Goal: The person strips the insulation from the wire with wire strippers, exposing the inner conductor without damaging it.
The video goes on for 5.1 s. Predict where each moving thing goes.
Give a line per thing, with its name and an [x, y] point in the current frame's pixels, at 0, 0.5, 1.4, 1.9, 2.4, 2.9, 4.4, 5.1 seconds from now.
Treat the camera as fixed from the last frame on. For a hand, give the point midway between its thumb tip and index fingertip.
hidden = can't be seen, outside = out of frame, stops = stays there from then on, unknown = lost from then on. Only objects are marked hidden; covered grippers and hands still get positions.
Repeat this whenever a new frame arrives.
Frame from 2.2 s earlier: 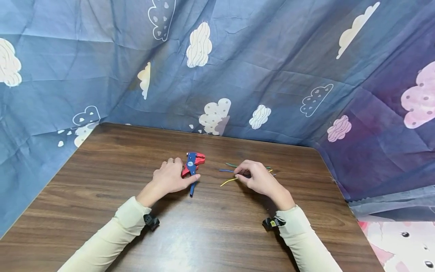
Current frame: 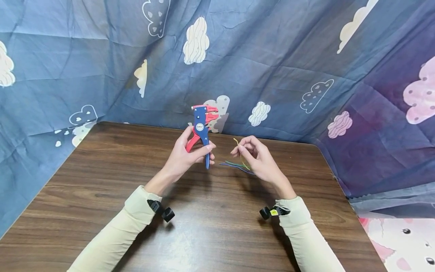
red and blue wire stripper: [200, 131] [196, 132] [202, 141] [203, 143] [202, 145] [202, 145] [200, 144] [206, 149]
yellow wire: [242, 157] [248, 138] [263, 140] [263, 141] [265, 141] [269, 142] stops
left hand: [216, 137] [215, 141] [222, 153] [224, 155] [222, 159] [221, 160] [216, 161] [227, 166]
right hand: [246, 148] [244, 137] [255, 132] [256, 133] [256, 135] stops

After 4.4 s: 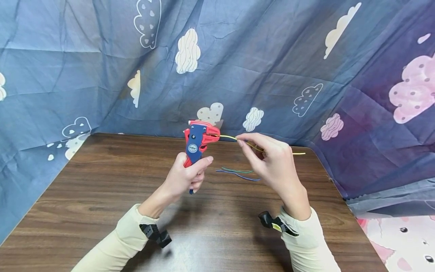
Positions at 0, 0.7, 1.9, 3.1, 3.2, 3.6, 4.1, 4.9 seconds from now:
red and blue wire stripper: [194, 151] [200, 155] [198, 151] [199, 149] [198, 149] [196, 149] [193, 159] [186, 164]
yellow wire: [258, 148] [259, 148] [258, 148] [256, 147] [256, 147] [247, 154] [245, 167] [242, 180]
left hand: [210, 167] [222, 172] [223, 163] [218, 160] [218, 160] [215, 159] [212, 167] [203, 170]
right hand: [246, 142] [246, 141] [246, 141] [244, 142] [244, 142] [238, 150] [236, 164] [237, 180]

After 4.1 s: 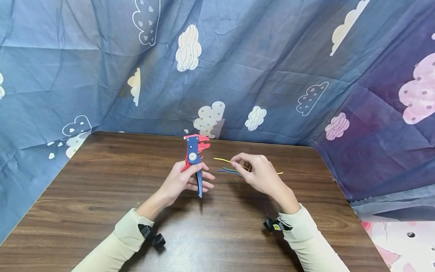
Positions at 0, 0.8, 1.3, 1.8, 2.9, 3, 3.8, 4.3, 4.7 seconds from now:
red and blue wire stripper: [193, 159] [186, 164] [191, 167] [192, 168] [191, 167] [191, 168] stops
yellow wire: [247, 168] [243, 181] [245, 185] [246, 189] stops
blue wire: [238, 174] [238, 174] [238, 174] [238, 174] [236, 172] [236, 172] [231, 164] stops
left hand: [213, 167] [204, 170] [208, 175] [209, 176] [208, 176] [208, 177] [207, 177] stops
right hand: [238, 164] [238, 180] [240, 180] [241, 173] [243, 171] [242, 169] [238, 162] [236, 162] [234, 162]

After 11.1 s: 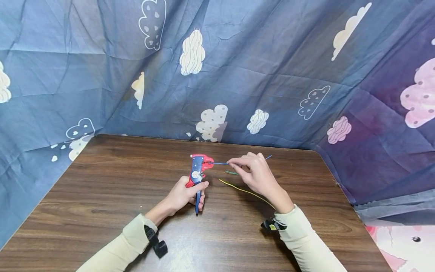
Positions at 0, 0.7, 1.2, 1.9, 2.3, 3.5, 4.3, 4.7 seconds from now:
blue wire: [240, 163] [239, 164] [239, 164] [238, 165] [238, 165] [241, 176] [241, 181] [241, 183]
right hand: [237, 165] [236, 165] [235, 165] [234, 165] [235, 165] [238, 176] [241, 179] [243, 175]

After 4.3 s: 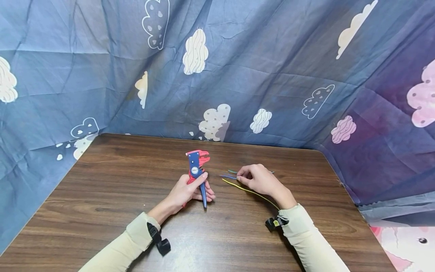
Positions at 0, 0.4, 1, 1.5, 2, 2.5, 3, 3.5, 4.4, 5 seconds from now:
green wire: [237, 172] [237, 172] [247, 174] [248, 178] [249, 174] [251, 168] [248, 167] [246, 165] [242, 166] [239, 166]
right hand: [244, 178] [246, 174] [250, 175] [253, 178] [252, 176] [251, 167] [247, 166] [244, 165] [240, 166] [239, 166]

